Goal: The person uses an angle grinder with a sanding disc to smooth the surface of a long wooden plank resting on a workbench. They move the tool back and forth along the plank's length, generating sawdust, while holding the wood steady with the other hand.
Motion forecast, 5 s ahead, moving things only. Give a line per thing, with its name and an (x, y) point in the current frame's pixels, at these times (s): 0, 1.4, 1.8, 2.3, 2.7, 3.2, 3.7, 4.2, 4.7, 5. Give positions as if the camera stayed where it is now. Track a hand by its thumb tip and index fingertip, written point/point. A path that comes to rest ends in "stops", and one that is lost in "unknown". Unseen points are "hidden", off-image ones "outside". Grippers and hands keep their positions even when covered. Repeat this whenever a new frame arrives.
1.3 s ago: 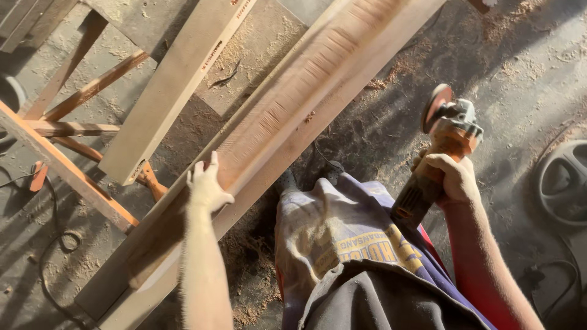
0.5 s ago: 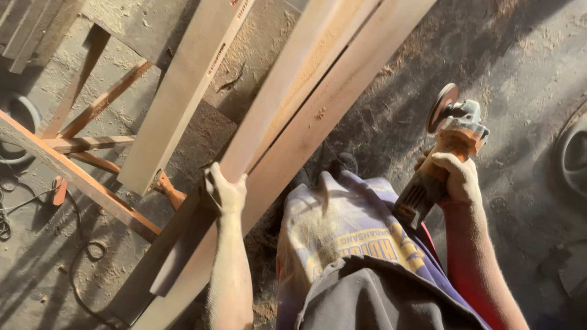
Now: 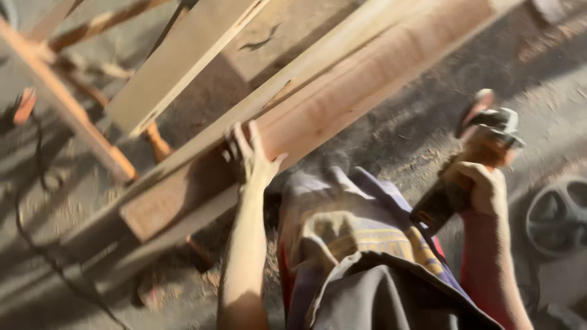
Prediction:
orange and black angle grinder: (474, 158) (264, 245) (209, 219) (272, 180) (248, 194) (273, 195) (301, 190) (249, 224) (259, 200) (298, 176)
long pinkish wooden plank: (316, 112) (244, 152) (241, 151) (263, 133) (271, 136) (280, 134) (279, 145) (256, 153) (271, 149) (272, 145)
left hand: (285, 157)/(250, 121) (210, 220)/(172, 190) (200, 213)/(166, 187) (201, 220)/(172, 189) (199, 223)/(174, 191) (192, 218)/(166, 193) (150, 197)/(162, 191) (172, 182)/(164, 187) (171, 184)/(168, 188) (169, 180)/(166, 189)
right hand: (465, 168)/(461, 157) (256, 259)/(260, 242) (207, 237)/(216, 210) (266, 193)/(277, 169) (243, 198)/(253, 183) (268, 209)/(283, 189) (292, 204)/(314, 187) (241, 236)/(261, 224) (251, 210)/(275, 200) (287, 190)/(310, 176)

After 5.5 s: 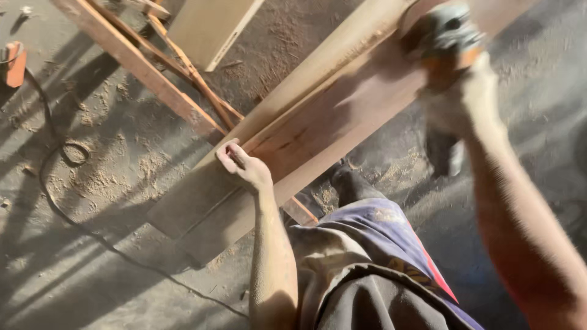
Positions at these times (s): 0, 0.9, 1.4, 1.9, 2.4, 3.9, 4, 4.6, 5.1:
orange and black angle grinder: (447, 73) (421, 95) (407, 110) (518, 35) (383, 144) (482, 31) outside outside outside
long pinkish wooden plank: (390, 78) (446, 40) outside (492, 3) (460, 35) (478, 3) (460, 19) outside (476, 8)
left hand: (228, 136)/(234, 136) (261, 137)/(242, 133) (277, 143)/(256, 141) (295, 137)/(295, 142) (287, 147)/(291, 146) (365, 86)/(356, 77) (366, 85)/(357, 77) (431, 103)/(395, 38) (417, 103)/(393, 43)
right hand: (435, 88)/(456, 61) (403, 112)/(427, 85) (405, 127)/(424, 101) (495, 50)/(525, 21) (385, 156)/(404, 134) (486, 42)/(504, 19) (524, 18)/outside outside outside

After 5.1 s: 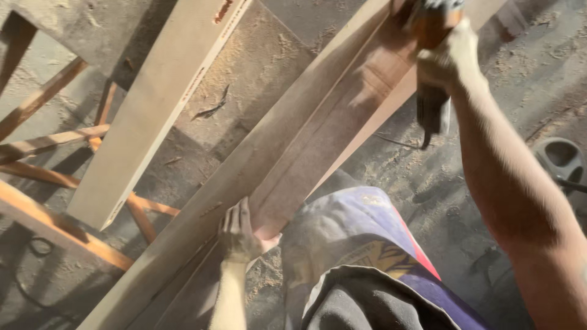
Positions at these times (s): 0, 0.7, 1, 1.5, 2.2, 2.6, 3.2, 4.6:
orange and black angle grinder: (436, 39) (366, 120) (433, 35) (389, 94) (319, 215) (375, 149) (359, 155) (365, 164)
long pinkish wooden plank: (312, 158) (294, 172) (306, 161) (301, 163) (279, 181) (285, 170) stops
left hand: (277, 232)/(244, 196) (281, 229)/(245, 192) (279, 235)/(244, 195) (276, 224)/(245, 191) (223, 218)/(221, 221) (227, 215)/(225, 213) (238, 195)/(238, 196) (236, 193)/(237, 193)
right hand: (415, 60)/(437, 29) (363, 135)/(377, 119) (421, 55)/(451, 20) (380, 112)/(405, 81) (322, 229)/(333, 209) (363, 164)/(381, 147) (349, 175)/(371, 155) (353, 184)/(377, 163)

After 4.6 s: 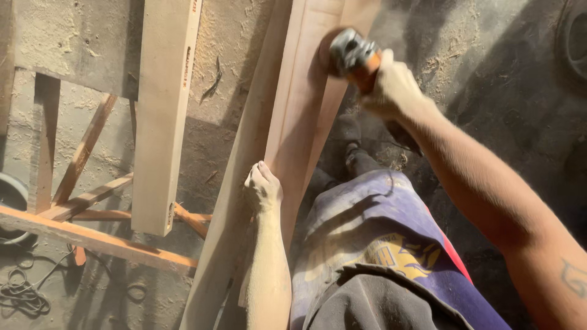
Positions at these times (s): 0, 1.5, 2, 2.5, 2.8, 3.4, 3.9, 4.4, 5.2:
orange and black angle grinder: (369, 73) (364, 86) (384, 30) outside (356, 5) outside outside (361, 56) outside
long pinkish wooden plank: (298, 119) (297, 129) (297, 126) (298, 97) (299, 108) (303, 115) (307, 114) (291, 131) (305, 55)
left hand: (261, 160)/(263, 162) (261, 158)/(264, 162) (300, 140)/(262, 132) (316, 134)/(268, 114) (314, 134)/(269, 109) (309, 137)/(270, 102) (314, 135)/(271, 106) (313, 135)/(264, 119) (316, 97)/(272, 79)
right hand: (366, 99)/(381, 68) (355, 111)/(376, 85) (384, 54)/(396, 17) outside (365, 24)/outside (412, 26)/outside outside (367, 73)/(377, 40) outside

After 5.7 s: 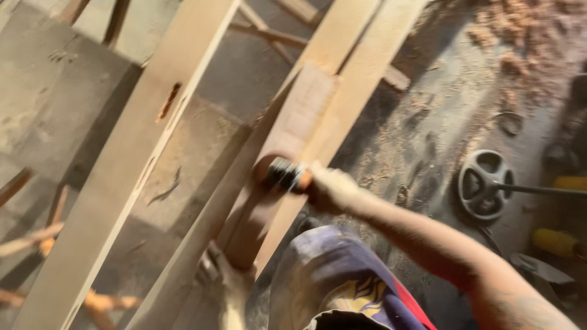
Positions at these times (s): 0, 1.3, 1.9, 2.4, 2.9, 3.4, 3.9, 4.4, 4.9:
orange and black angle grinder: (305, 182) (320, 146) (344, 82) (293, 200) (322, 143) (332, 167) (357, 108) (308, 168) (304, 183)
long pinkish wooden plank: (243, 234) (238, 254) (238, 250) (232, 249) (237, 243) stops
right hand: (303, 189)/(304, 178) (326, 162)/(326, 142) (328, 96)/(347, 70) (307, 207)/(308, 189) (321, 164)/(332, 147) (332, 184)/(343, 167) (345, 120)/(351, 101) (317, 185)/(325, 166) (317, 190)/(323, 173)

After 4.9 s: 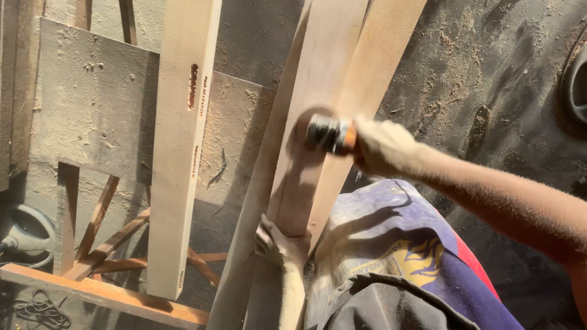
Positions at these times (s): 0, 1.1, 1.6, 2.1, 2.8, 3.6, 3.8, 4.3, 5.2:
orange and black angle grinder: (349, 140) (396, 43) (373, 76) (360, 60) (353, 117) (358, 132) (371, 70) outside (400, 18)
long pinkish wooden plank: (291, 206) (292, 207) (294, 190) (295, 184) (297, 184) (293, 197) stops
left hand: (306, 224)/(261, 213) (307, 227)/(258, 214) (312, 203)/(264, 182) (318, 187)/(269, 167) (286, 187)/(258, 189) (312, 227)/(279, 237) (312, 234)/(281, 240) (314, 237)/(281, 245) (312, 241)/(278, 248)
right hand: (364, 145)/(369, 124) (396, 74)/(410, 44) (379, 98)/(385, 69) (369, 75)/(374, 44) (356, 132)/(359, 98) (362, 149)/(357, 116) (368, 91)/(360, 46) outside (384, 46)/(384, 6)

